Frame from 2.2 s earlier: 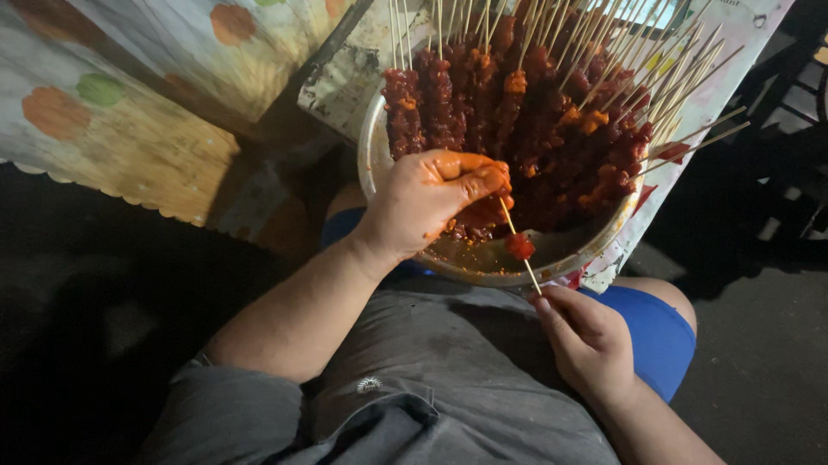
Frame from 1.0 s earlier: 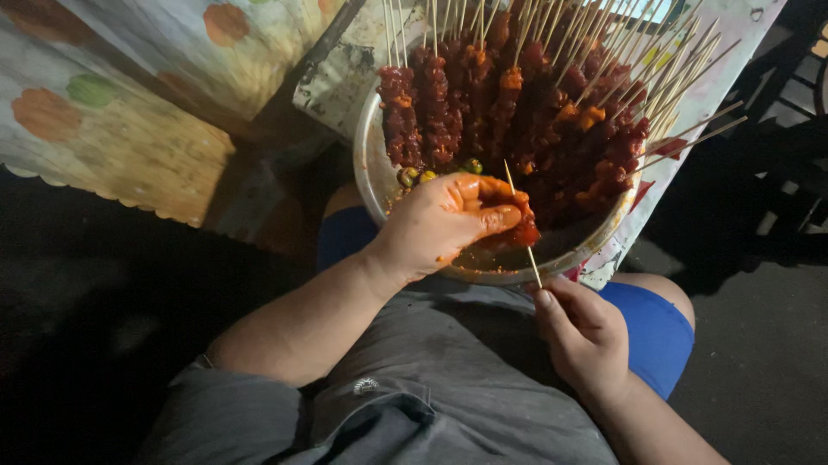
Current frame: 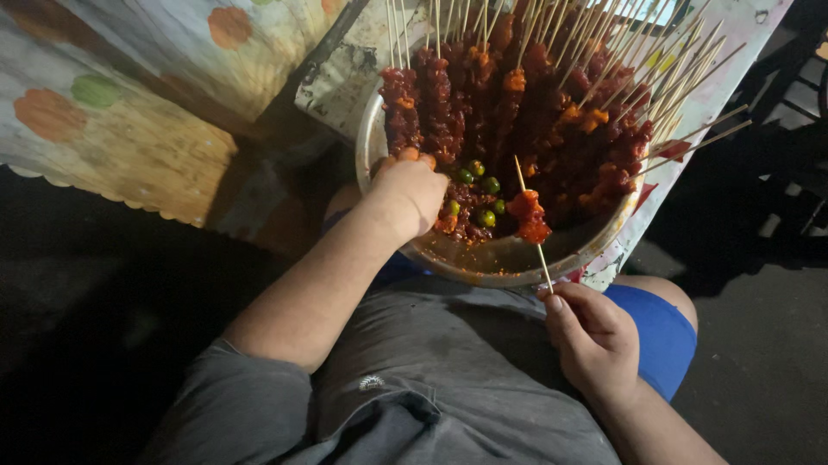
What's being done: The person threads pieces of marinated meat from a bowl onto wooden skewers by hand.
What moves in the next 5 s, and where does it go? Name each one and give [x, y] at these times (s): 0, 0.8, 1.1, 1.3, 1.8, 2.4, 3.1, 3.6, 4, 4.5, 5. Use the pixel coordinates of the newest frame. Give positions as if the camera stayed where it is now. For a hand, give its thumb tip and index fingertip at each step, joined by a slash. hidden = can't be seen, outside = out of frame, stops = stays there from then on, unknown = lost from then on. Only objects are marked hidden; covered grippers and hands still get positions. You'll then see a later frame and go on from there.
wooden skewer with meat: [534, 229] [532, 226] [535, 226] [534, 225] [523, 229] [509, 236] [513, 237] [520, 238] [525, 241] [531, 226] [531, 222]
red marinated meat chunk: [527, 207] [524, 204] [527, 204] [526, 203] [514, 208] [499, 218] [505, 219] [513, 221] [518, 227] hidden hidden
dark red marinated meat piece: hidden hidden [449, 166] [459, 162] [484, 160] [471, 158] [491, 174] [506, 195] [509, 208] [514, 169] [516, 170]
left hand: [424, 205]/[433, 194] [442, 174]/[430, 163] [443, 172]/[452, 163] [452, 173]/[468, 163] [468, 166]/[487, 159] [452, 137]/[477, 139] [476, 158]/[498, 156] [485, 175]/[516, 173] [505, 200]/[527, 197] [508, 198]/[534, 195] [528, 220]/[548, 227]
right hand: [553, 305]/[547, 292] [554, 301]/[545, 290] [557, 302]/[547, 289] [555, 302]/[546, 289] [548, 303]/[541, 291] [537, 306]/[529, 295] [539, 307]/[535, 294] [542, 306]/[538, 293] stops

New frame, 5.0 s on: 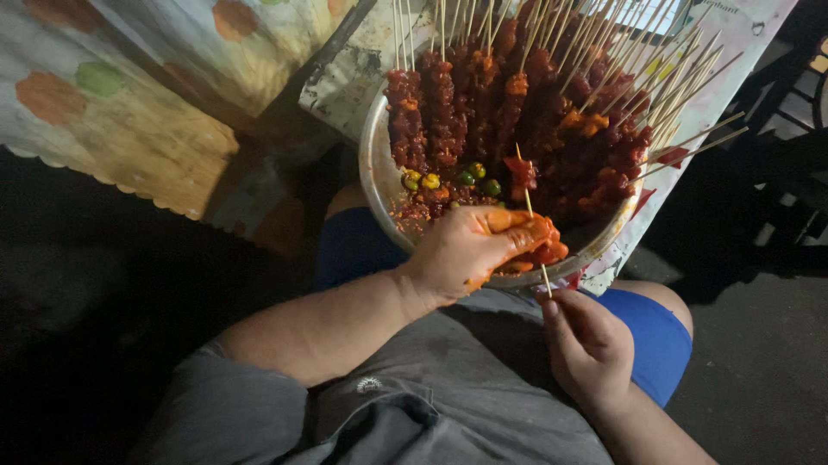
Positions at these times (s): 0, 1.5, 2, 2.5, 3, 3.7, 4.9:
wooden skewer with meat: [534, 226] [555, 224] [554, 225] [539, 227] [539, 227] [543, 225] [508, 240]
red marinated meat chunk: hidden [552, 226] [552, 225] [536, 227] [537, 227] [542, 225] [507, 238]
dark red marinated meat piece: [521, 174] [550, 204] [547, 204] [531, 207] [530, 206] [536, 205] [497, 221]
orange marinated meat strip: hidden hidden hidden hidden hidden [432, 158] [460, 152]
left hand: [534, 224]/[553, 230] [431, 200]/[433, 194] [454, 181]/[448, 177] [470, 173]/[474, 159] [424, 203]/[444, 168] [416, 146]/[437, 136] [451, 134]/[463, 124]
right hand: [549, 307]/[544, 296] [567, 309]/[560, 296] [569, 310]/[560, 295] [560, 309]/[551, 295] [559, 309]/[552, 296] [563, 306]/[554, 293] [541, 312]/[535, 299]

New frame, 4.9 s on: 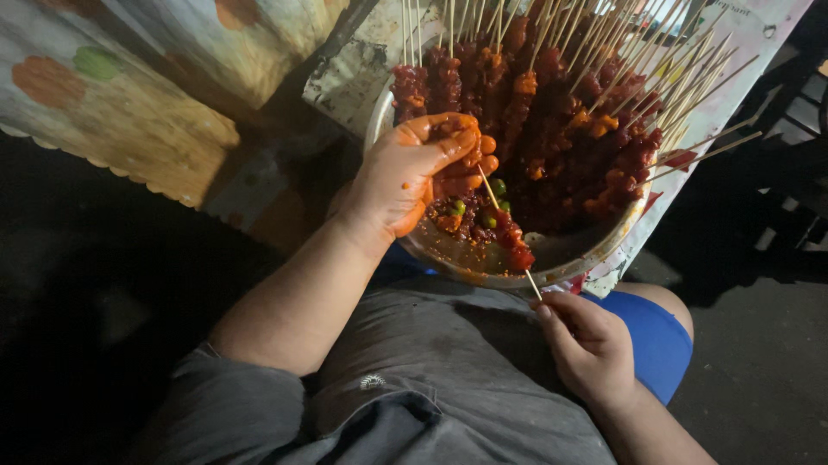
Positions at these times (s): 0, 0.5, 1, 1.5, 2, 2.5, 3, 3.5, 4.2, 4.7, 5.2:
wooden skewer with meat: [512, 240] [514, 241] [520, 243] [541, 229] [531, 232] [527, 235] [521, 238] [526, 237] [517, 242] [529, 239] [536, 239]
red marinated meat chunk: [511, 238] [512, 240] [519, 241] [539, 230] [530, 234] [527, 236] [520, 239] [525, 239] [516, 242] [527, 239] [535, 241]
dark red marinated meat piece: [502, 221] [505, 223] [511, 224] [533, 210] [524, 214] [519, 218] [512, 221] [517, 218] [507, 225] [519, 221] [527, 221]
orange marinated meat strip: [468, 150] [485, 163] [498, 184] [502, 156] [501, 159] [485, 150] [478, 143] [503, 166] [500, 174] [505, 174] [505, 166]
left hand: [460, 131]/[472, 122] [472, 142]/[489, 144] [482, 208]/[491, 209] [464, 155]/[504, 156] [487, 180]/[512, 154] [467, 143]/[487, 145] [457, 132]/[475, 146] [497, 170]/[511, 178] [504, 179]/[506, 173] [504, 177]/[488, 216] [489, 178]/[518, 172]
right hand: [544, 313]/[538, 300] [546, 316]/[539, 302] [546, 316]/[543, 303] [561, 311]/[553, 297] [554, 313]/[548, 300] [553, 315]/[547, 302] [550, 317]/[545, 306] [553, 318]/[545, 303] [549, 317]/[543, 306] [554, 318]/[546, 308] [561, 318]/[550, 311]

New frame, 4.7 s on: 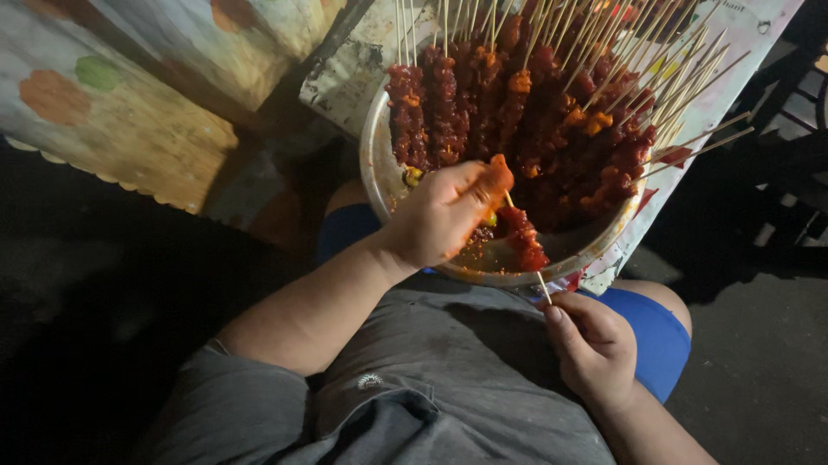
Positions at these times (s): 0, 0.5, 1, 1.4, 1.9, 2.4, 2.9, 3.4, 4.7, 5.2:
wooden skewer with meat: [525, 238] [533, 238] [532, 238] [519, 239] [521, 239] [529, 234] [531, 228] [526, 229] [544, 225] [533, 227]
red marinated meat chunk: [524, 238] [531, 239] [529, 239] [519, 241] [520, 239] [526, 234] [530, 227] [525, 228] [544, 227] [533, 229]
dark red marinated meat piece: [515, 220] [524, 220] [522, 219] [510, 223] [512, 221] [519, 215] [522, 209] [517, 208] [536, 207] [526, 210]
orange marinated meat strip: [499, 173] [499, 166] [479, 145] [490, 161] [489, 160] [502, 163] [504, 162] [499, 153] [520, 166] [517, 180]
left hand: [498, 177]/[484, 215] [484, 178]/[512, 171] [472, 138]/[471, 176] [480, 155]/[501, 169] [484, 155]/[490, 145] [475, 153]/[500, 150] [492, 175]/[494, 154] [486, 163]/[499, 139] [498, 176]/[516, 177] [498, 213]/[497, 208]
right hand: [553, 315]/[545, 305] [560, 316]/[548, 309] [560, 315]/[551, 309] [553, 316]/[544, 308] [553, 315]/[544, 307] [561, 312]/[550, 302] [559, 305]/[549, 297] [556, 306]/[548, 296] [570, 304]/[559, 296] [557, 307]/[550, 298]

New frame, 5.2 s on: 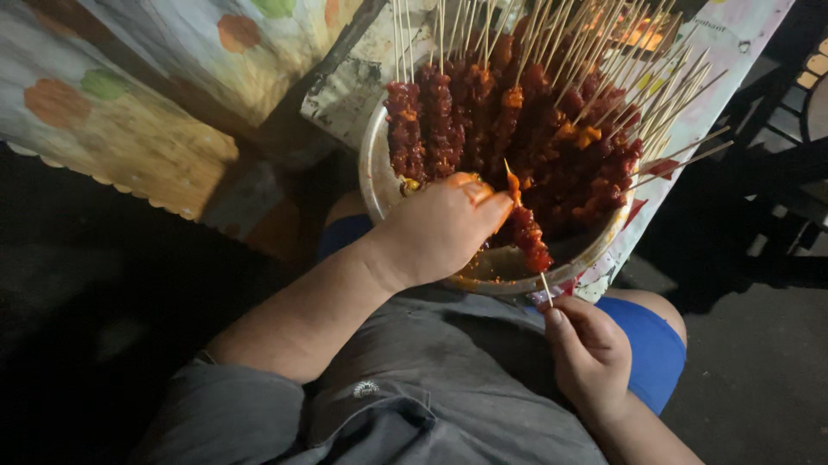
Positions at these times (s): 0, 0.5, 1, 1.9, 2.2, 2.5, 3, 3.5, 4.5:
wooden skewer with meat: [529, 236] [538, 230] [517, 241] [525, 234] [534, 230] [521, 237] [513, 242] [514, 251] [526, 237]
red marinated meat chunk: [529, 238] [538, 233] [517, 243] [525, 235] [534, 232] [523, 242] [514, 248] [517, 258] [526, 239]
dark red marinated meat piece: [523, 220] [530, 213] [511, 228] [517, 218] [529, 217] [516, 226] [509, 233] [510, 245] [521, 224]
orange marinated meat strip: [514, 190] [503, 189] [488, 179] [506, 186] [521, 191] [501, 182] [493, 186] [496, 208] [506, 193]
left hand: [494, 223]/[494, 218] [481, 190]/[489, 176] [471, 148]/[481, 153] [500, 182]/[511, 173] [512, 198]/[527, 185] [488, 152]/[502, 150] [484, 151]/[497, 147] [472, 195]/[507, 191] [468, 151]/[510, 170]

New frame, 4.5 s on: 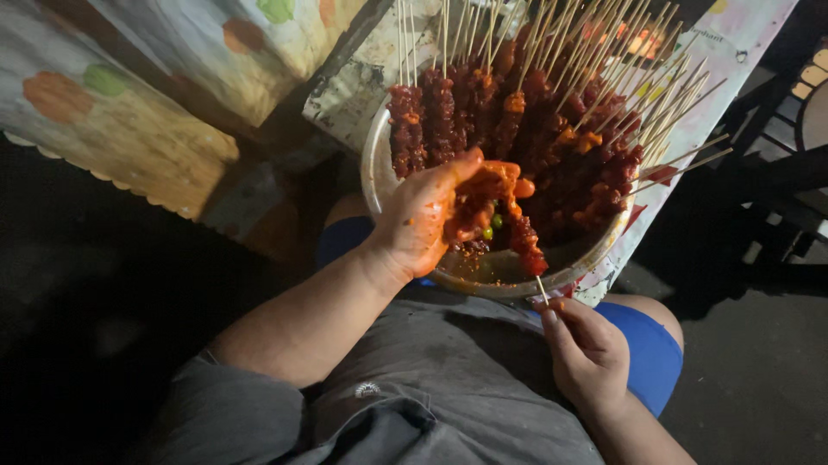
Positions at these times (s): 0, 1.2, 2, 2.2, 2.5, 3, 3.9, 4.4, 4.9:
wooden skewer with meat: [525, 240] [521, 243] [522, 241] [524, 244] [527, 247] [528, 239] [524, 247] [526, 245] [542, 229]
red marinated meat chunk: [525, 243] [521, 246] [523, 245] [524, 246] [527, 250] [529, 243] [524, 249] [526, 248] [542, 234]
dark red marinated meat piece: [520, 227] [516, 232] [516, 230] [517, 232] [522, 236] [524, 227] [519, 235] [522, 234] [539, 220]
orange marinated meat strip: [507, 196] [504, 201] [503, 202] [509, 197] [515, 203] [516, 192] [514, 200] [520, 203] [534, 201]
left hand: [471, 154]/[511, 174] [491, 168]/[516, 180] [491, 168]/[513, 169] [493, 172]/[520, 180] [513, 201]/[539, 204] [491, 164]/[535, 186] [505, 175]/[532, 187] [515, 187]/[540, 204] [493, 204]/[512, 169]

